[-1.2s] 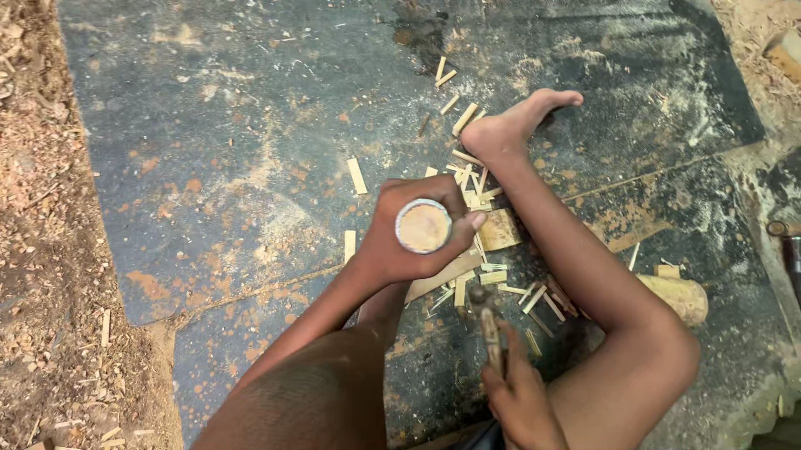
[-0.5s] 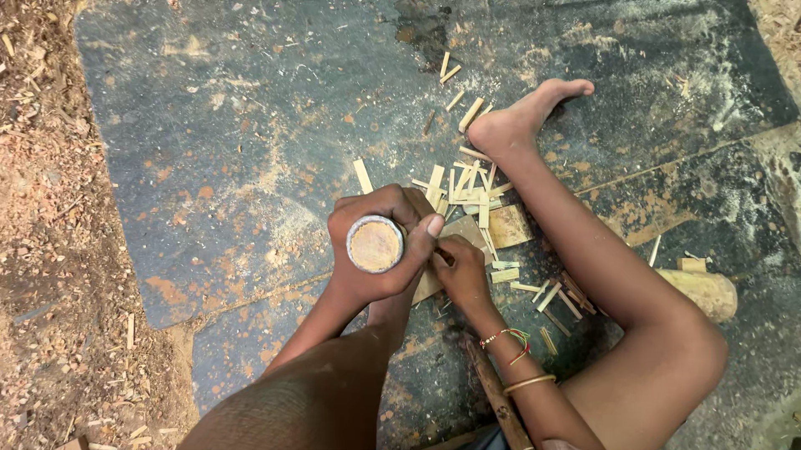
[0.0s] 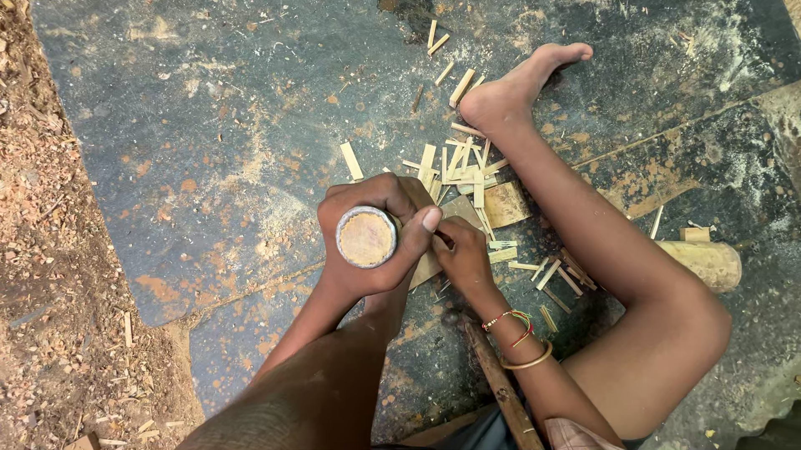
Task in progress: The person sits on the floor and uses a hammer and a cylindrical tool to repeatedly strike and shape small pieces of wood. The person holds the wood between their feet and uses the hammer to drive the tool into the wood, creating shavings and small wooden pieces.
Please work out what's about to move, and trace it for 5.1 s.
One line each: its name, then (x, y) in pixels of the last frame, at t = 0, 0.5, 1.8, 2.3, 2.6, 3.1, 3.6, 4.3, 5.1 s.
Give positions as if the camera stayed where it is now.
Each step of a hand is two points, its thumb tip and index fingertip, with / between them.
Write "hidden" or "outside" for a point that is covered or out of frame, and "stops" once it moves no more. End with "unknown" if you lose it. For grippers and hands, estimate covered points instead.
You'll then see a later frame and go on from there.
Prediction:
chisel with round metal-ringed wooden handle: (365, 238) (474, 212) (449, 121) (448, 161) (449, 170) (448, 180) (473, 192) (523, 186) (531, 177)
left hand: (431, 213)/(404, 231) (519, 221)/(491, 215) (493, 124)/(479, 130) (500, 156)/(471, 174) (502, 162)/(476, 180) (506, 169)/(476, 186) (522, 190)/(488, 192) (546, 204)/(532, 170) (546, 205)/(548, 148)
right hand: (436, 238)/(435, 229) (458, 248)/(462, 225) (493, 218)/(490, 198) (445, 235)/(449, 228) (447, 234)/(449, 226) (443, 236)/(449, 224) (449, 243)/(454, 222) (457, 242)/(462, 217) (480, 224)/(500, 188)

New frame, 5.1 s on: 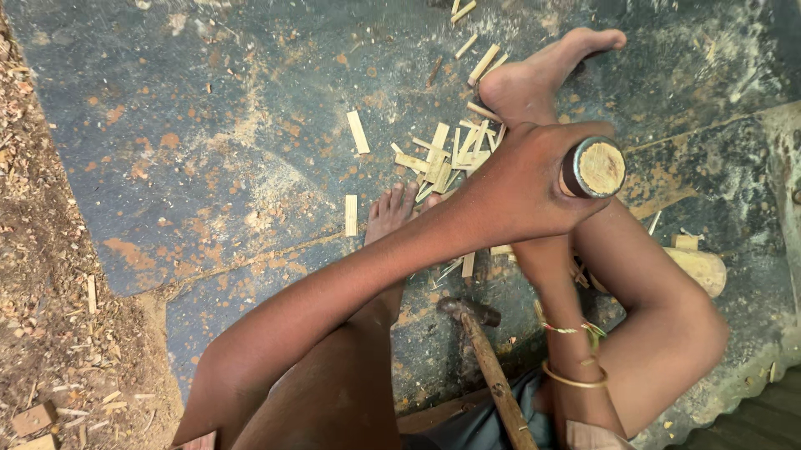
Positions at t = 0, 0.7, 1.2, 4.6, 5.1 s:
chisel with round metal-ringed wooden handle: (593, 169) (568, 180) (547, 168) (548, 166) (632, 181)
left hand: (606, 201)/(618, 139) (610, 209)/(610, 179) (595, 177)/(562, 176) (619, 153)/(568, 153) (637, 203)/(650, 146)
right hand: (502, 211)/(528, 176) (588, 74)/(559, 109) (568, 196)/(557, 193) unknown

